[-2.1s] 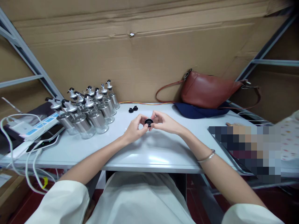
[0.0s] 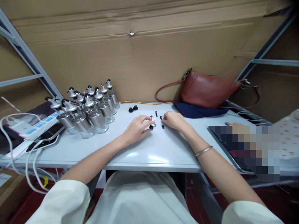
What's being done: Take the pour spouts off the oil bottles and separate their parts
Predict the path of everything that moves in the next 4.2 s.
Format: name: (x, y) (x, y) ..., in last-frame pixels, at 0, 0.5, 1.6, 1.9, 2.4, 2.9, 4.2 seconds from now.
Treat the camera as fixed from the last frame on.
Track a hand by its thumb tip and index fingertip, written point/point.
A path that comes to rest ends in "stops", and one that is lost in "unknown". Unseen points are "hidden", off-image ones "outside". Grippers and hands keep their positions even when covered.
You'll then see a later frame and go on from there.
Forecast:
silver pour spout with black stopper: (152, 123) (151, 123) (149, 118) (150, 118) (150, 118) (149, 116) (148, 117)
black spout lever: (161, 118) (153, 112) (149, 112) (150, 111) (151, 109) (149, 110) (147, 111)
left hand: (150, 129)/(155, 124) (149, 129)/(153, 124) (147, 125)/(150, 120) (147, 124)/(150, 120) (148, 125)/(150, 119) (148, 123)/(149, 117) (148, 124)/(148, 117)
right hand: (163, 120)/(165, 121) (157, 114)/(156, 114) (152, 115)/(150, 114) (153, 115)/(150, 114) (154, 111)/(152, 111) (153, 113)/(150, 112) (149, 122)/(150, 115)

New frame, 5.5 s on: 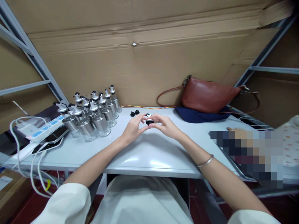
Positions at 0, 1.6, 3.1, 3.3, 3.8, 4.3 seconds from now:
silver pour spout with black stopper: (149, 120) (165, 104) (167, 114) (164, 117) (159, 118) (159, 120)
black spout lever: (148, 115) (164, 99) (174, 106) (171, 108) (165, 111) (163, 115)
glass oil bottle with steel sleeve: (108, 100) (99, 93) (156, 139) (156, 142) (154, 143) (155, 144)
left hand: (150, 127)/(148, 120) (99, 78)/(97, 77) (168, 126)/(159, 113) (168, 128)/(158, 115) (170, 132)/(158, 115) (165, 130)/(156, 121)
right hand: (148, 125)/(147, 121) (161, 111)/(156, 107) (155, 136)/(160, 106) (154, 134)/(160, 113) (155, 129)/(153, 119) (159, 133)/(150, 124)

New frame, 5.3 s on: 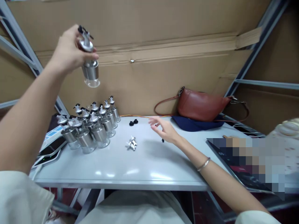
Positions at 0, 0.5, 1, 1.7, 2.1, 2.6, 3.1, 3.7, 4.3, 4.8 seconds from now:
silver pour spout with black stopper: (86, 42) (97, 82) (101, 96) (102, 102) stops
black spout lever: (85, 32) (96, 78) (101, 92) hidden hidden hidden hidden hidden hidden hidden
glass oil bottle with steel sleeve: (91, 70) (98, 99) (103, 106) hidden hidden hidden hidden hidden hidden hidden
silver pour spout body: (133, 146) (133, 146) (133, 146) (133, 146) (135, 151) (147, 146) (149, 144) (150, 145) stops
left hand: (100, 54)/(89, 38) (102, 88)/(96, 82) (107, 103)/(101, 98) (126, 124)/(130, 125) (134, 153)/(136, 151) (152, 151)/(148, 146) (152, 156)/(155, 148) (153, 157)/(156, 149) (152, 154)/(156, 148) (152, 154)/(156, 149)
right hand: (151, 126)/(148, 120) (148, 155)/(150, 155) (149, 154)/(151, 155) (148, 154)/(151, 155) (148, 155)/(151, 155) (152, 146)/(153, 143) (150, 141)/(148, 141) (150, 141)/(152, 143) (165, 134)/(163, 137) (165, 138)/(162, 140)

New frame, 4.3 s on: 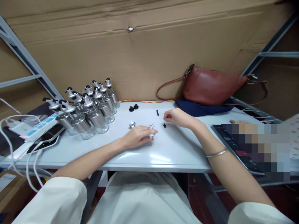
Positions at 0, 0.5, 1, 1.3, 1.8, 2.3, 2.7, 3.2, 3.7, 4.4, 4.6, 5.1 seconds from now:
silver pour spout body: (152, 131) (152, 132) (152, 132) (152, 132) (152, 132) (152, 132) (153, 132) (153, 133) (153, 133) (153, 130) (152, 132) (141, 138)
small black nozzle cap: (164, 126) (164, 125) (156, 121) (156, 125) (154, 125) (154, 126) (156, 127) (156, 128) (156, 126) (161, 127) (159, 129) hidden
black ribbed stopper: (131, 109) (131, 109) (131, 109) (131, 109) (131, 109) (131, 109) (131, 109) (131, 109) (131, 109) (131, 108) (131, 109) (141, 116)
left hand: (153, 140)/(157, 134) (153, 140)/(157, 134) (153, 140)/(157, 134) (154, 141)/(157, 134) (154, 141)/(157, 134) (154, 141)/(157, 135) (154, 142)/(157, 135) (154, 143)/(158, 137) (153, 141)/(158, 131) (129, 106)/(129, 107) (128, 106)/(129, 107) (137, 114)/(137, 115)
right hand: (168, 120)/(165, 123) (167, 123)/(163, 126) (158, 121)/(159, 121) (156, 127)/(158, 124) (155, 127)/(155, 125) (156, 129)/(155, 126) (155, 127)/(147, 126) (156, 130)/(150, 130) (157, 129)/(151, 129) (161, 126)/(154, 126) (159, 127)/(153, 128) (153, 126)/(158, 125)

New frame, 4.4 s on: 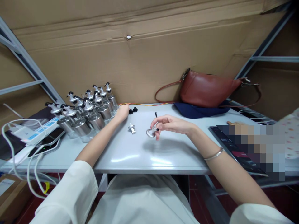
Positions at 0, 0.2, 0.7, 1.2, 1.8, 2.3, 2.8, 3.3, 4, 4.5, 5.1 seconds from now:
silver pour spout body: (151, 133) (150, 134) (140, 140) (139, 142) (148, 121) (148, 122) (147, 125) (147, 126) (143, 120) (145, 122) (146, 122)
small black nozzle cap: (157, 129) (156, 131) hidden hidden (156, 122) hidden hidden hidden hidden hidden hidden
black ribbed stopper: (130, 111) (130, 112) (140, 119) (137, 117) (140, 121) (142, 122) (143, 125) (143, 126) (141, 121) (144, 124) (145, 124)
left hand: (128, 109)/(128, 110) (127, 109)/(128, 110) (136, 117)/(136, 118) (133, 116)/(132, 117) (135, 119)/(135, 120) (137, 122)/(135, 122) (137, 126)/(137, 126) (137, 128)/(138, 126) (136, 122)/(137, 121) (141, 124)/(141, 120) (144, 125)/(145, 121)
right hand: (158, 129)/(152, 129) (156, 129)/(151, 131) (151, 128)/(156, 128) (143, 143)/(138, 141) (149, 122)/(146, 121) (150, 123)/(150, 124) (152, 122)/(151, 127) (151, 124)/(151, 129) (146, 128)/(148, 125) (147, 124)/(150, 128) (148, 127)/(149, 128)

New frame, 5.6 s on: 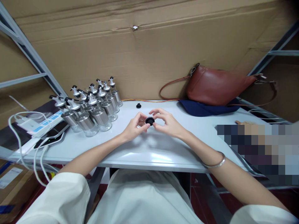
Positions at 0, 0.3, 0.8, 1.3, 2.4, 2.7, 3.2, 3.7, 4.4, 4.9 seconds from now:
black spout lever: (160, 111) (160, 111) (160, 111) (160, 111) (160, 111) (160, 111) (160, 111) (160, 111) (160, 118) (156, 117)
small black nozzle cap: hidden hidden hidden hidden (145, 110) (145, 110) (148, 113) (149, 115) stops
black ribbed stopper: (150, 121) (149, 122) (149, 124) (148, 124) (147, 117) (149, 119) (149, 124) (150, 126) stops
left hand: (151, 125)/(146, 122) (150, 126)/(144, 122) (150, 129)/(144, 123) (147, 129)/(143, 123) (148, 121)/(145, 116) (150, 124)/(149, 115) (149, 126)/(152, 121) stops
right hand: (152, 124)/(152, 125) (152, 125)/(152, 126) (151, 127)/(152, 128) (151, 127)/(151, 127) (151, 121)/(149, 112) (152, 121)/(151, 117) (161, 121)/(159, 114) (159, 122)/(158, 115) (160, 121)/(158, 121) (161, 118)/(157, 118)

